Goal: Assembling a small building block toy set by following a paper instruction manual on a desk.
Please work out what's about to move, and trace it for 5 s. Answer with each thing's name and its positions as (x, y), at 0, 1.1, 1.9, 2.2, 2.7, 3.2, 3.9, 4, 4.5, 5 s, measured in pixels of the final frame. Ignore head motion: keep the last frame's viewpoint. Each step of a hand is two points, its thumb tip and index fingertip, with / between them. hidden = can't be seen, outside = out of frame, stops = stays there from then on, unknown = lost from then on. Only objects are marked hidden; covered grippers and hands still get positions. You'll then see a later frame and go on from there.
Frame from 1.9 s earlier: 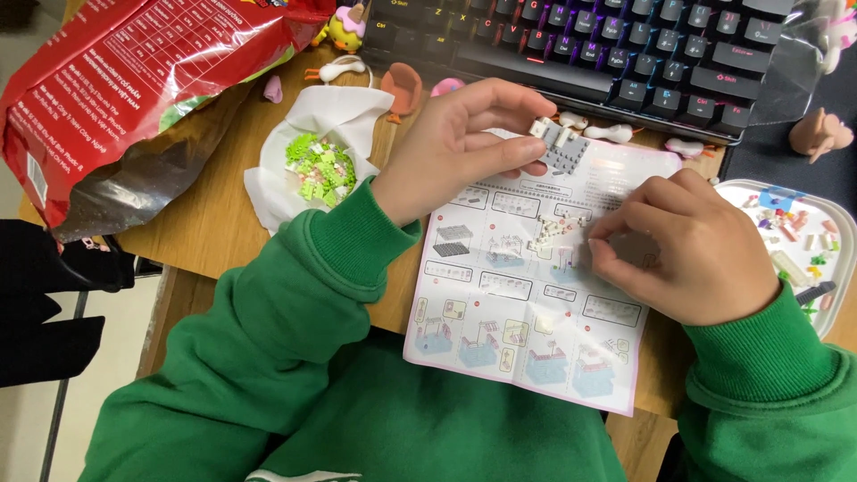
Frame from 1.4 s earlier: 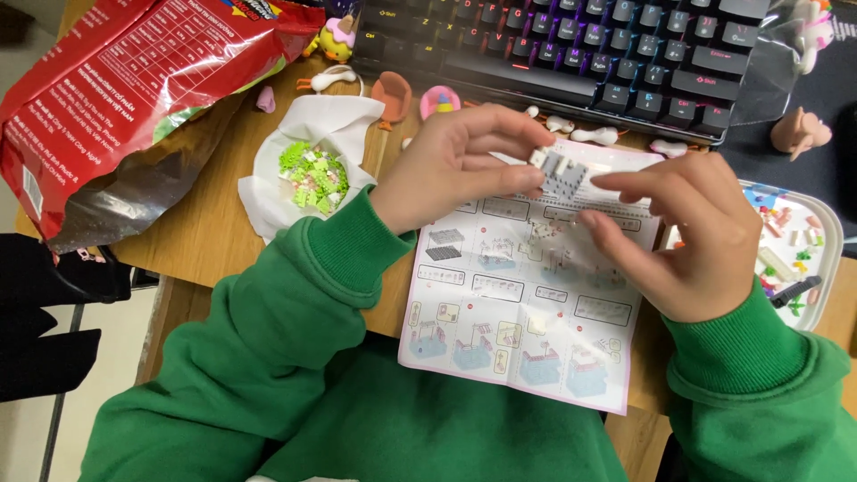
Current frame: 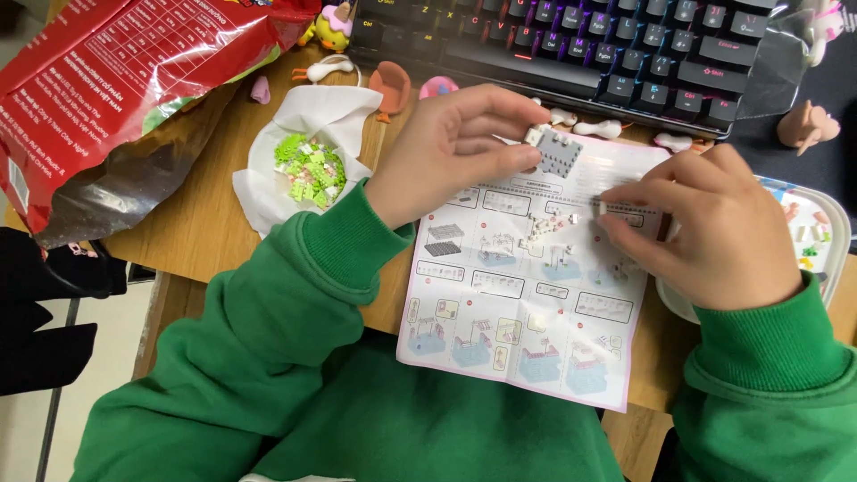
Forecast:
grey baseplate with white bricks: (554, 150) (552, 145) (554, 147) (553, 146) (565, 150) (598, 168) (592, 155) (593, 158) (589, 148) (584, 140)
tiny white brick: hidden (568, 245) (566, 240) (562, 245) (600, 197) (598, 173) (587, 183) (582, 186) (602, 179) (608, 179)
left hand: (538, 160)/(543, 123) (539, 162)/(538, 124) (538, 165)/(540, 125) (538, 164)/(537, 126) (546, 179)/(538, 139) (578, 207)/(570, 165) (571, 194)/(557, 159) (570, 194)/(560, 161) (567, 189)/(552, 153) (568, 181)/(553, 143)
right hand: (605, 223)/(612, 196) (574, 256)/(580, 242) (574, 254)/(576, 242) (570, 254)/(575, 241) (606, 196)/(614, 192) (602, 172)/(619, 170) (586, 189)/(613, 169) (582, 188)/(599, 171) (609, 181)/(617, 169) (611, 179)/(628, 177)

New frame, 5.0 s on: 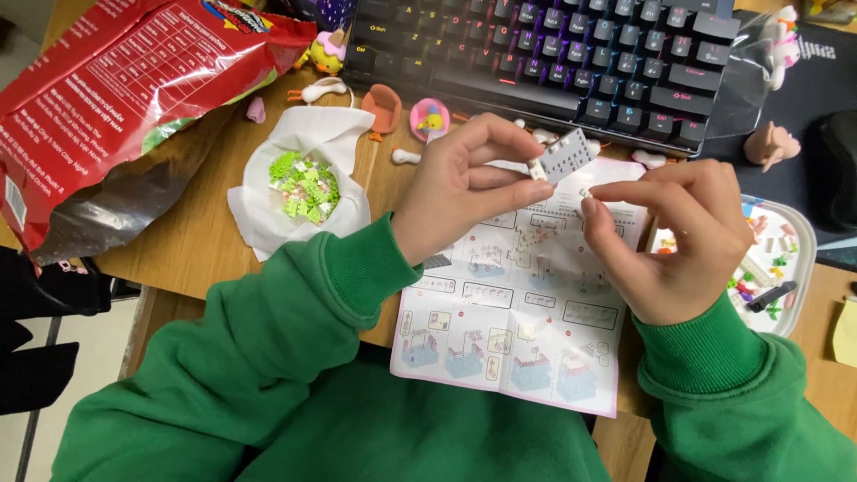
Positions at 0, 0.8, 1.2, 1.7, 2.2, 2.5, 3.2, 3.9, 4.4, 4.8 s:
grey baseplate with white bricks: (561, 157) (566, 166) (569, 174) stops
left hand: (547, 194)/(532, 159) (550, 203)/(553, 162) (555, 211)/(555, 170) (555, 213)/(555, 171) (557, 220)/(557, 178) (556, 219)/(561, 179) (554, 216)/(568, 180) stops

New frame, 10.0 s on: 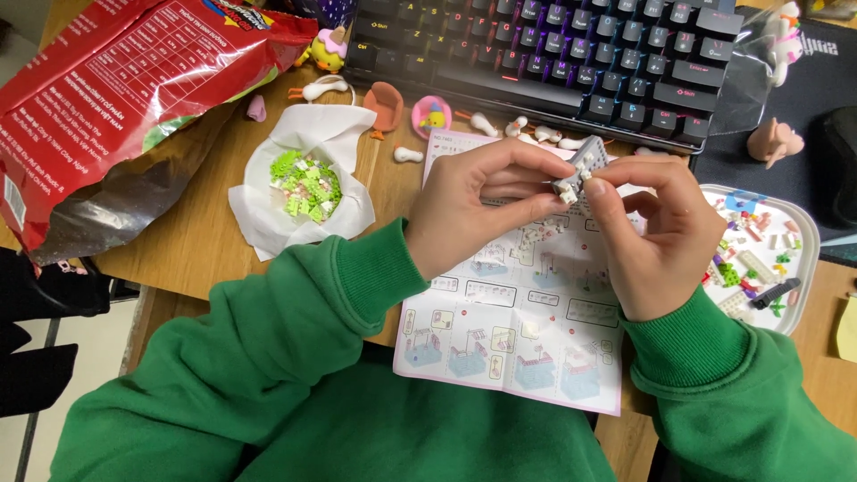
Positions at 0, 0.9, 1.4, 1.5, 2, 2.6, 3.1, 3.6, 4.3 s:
grey baseplate with white bricks: (581, 166) (581, 168) (582, 162) (579, 155) (580, 163) (551, 133) stops
tiny white brick: (585, 174) (582, 176) (582, 172) (579, 162) (581, 168) (549, 136) stops
left hand: (561, 209)/(568, 173) (559, 210)/(568, 179) (560, 205)/(565, 167) (556, 196)/(557, 153) (545, 183)/(566, 146) (528, 155)/(538, 113) stops
right hand: (596, 179)/(604, 182) (592, 181)/(602, 178) (588, 181)/(602, 180) (613, 174)/(614, 175) (594, 182)/(616, 136) (553, 246)/(553, 230) (555, 240)/(560, 225) stops

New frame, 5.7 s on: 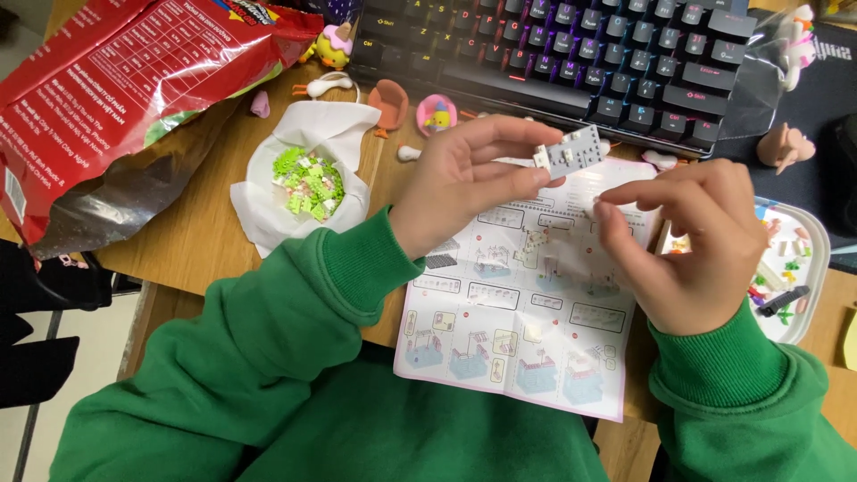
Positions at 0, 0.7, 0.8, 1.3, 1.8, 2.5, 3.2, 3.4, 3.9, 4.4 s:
grey baseplate with white bricks: (569, 151) (589, 169) (588, 169) (584, 167) (585, 166) (576, 158) (587, 189) (585, 189) (585, 174) (586, 177)
tiny white brick: (597, 201) (594, 184) (591, 182) (590, 179) (591, 178) (574, 170) (584, 195) (583, 194) (583, 186) (584, 187)
left hand: (543, 180)/(552, 141) (565, 217)/(574, 180) (564, 217)/(574, 180) (563, 210)/(567, 168) (569, 222)/(568, 166) (553, 184)/(563, 135) (556, 208)/(577, 158) (554, 205)/(576, 158) (555, 203)/(572, 150) (556, 209)/(574, 159)
right hand: (602, 197)/(614, 196) (600, 181)/(611, 184) (598, 182)/(609, 184) (597, 178)/(606, 181) (596, 178)/(606, 183) (601, 186)/(613, 176) (578, 201)/(583, 165) (578, 200)/(583, 164) (594, 182)/(608, 174) (586, 185)/(601, 180)

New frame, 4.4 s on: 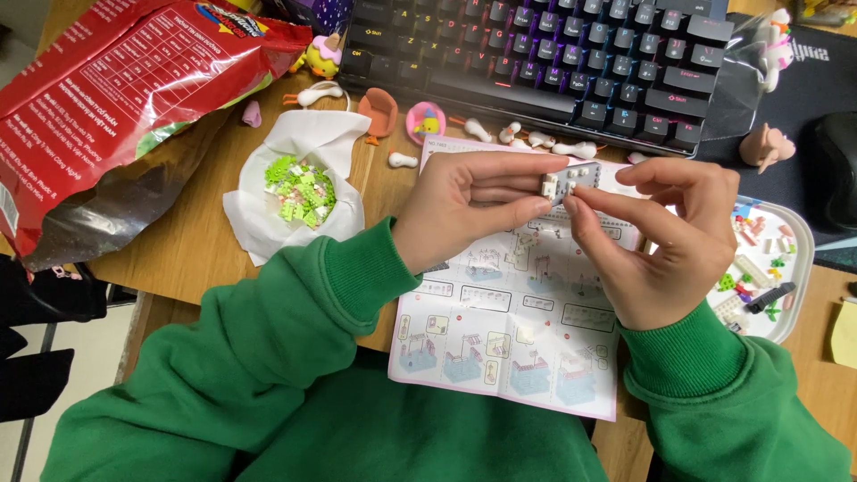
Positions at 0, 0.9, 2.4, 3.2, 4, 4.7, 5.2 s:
grey baseplate with white bricks: (572, 181) (568, 180) (530, 139) stops
tiny white brick: (570, 190) (568, 190) (521, 148) stops
left hand: (544, 212)/(561, 164) (545, 210)/(560, 162) (501, 145)/(521, 100) stops
right hand: (573, 188)/(587, 183) (571, 185)/(586, 177) (545, 258)/(538, 239) (566, 236)/(551, 207) (577, 227)/(586, 212) (554, 247)/(559, 230) (526, 245)/(534, 231)

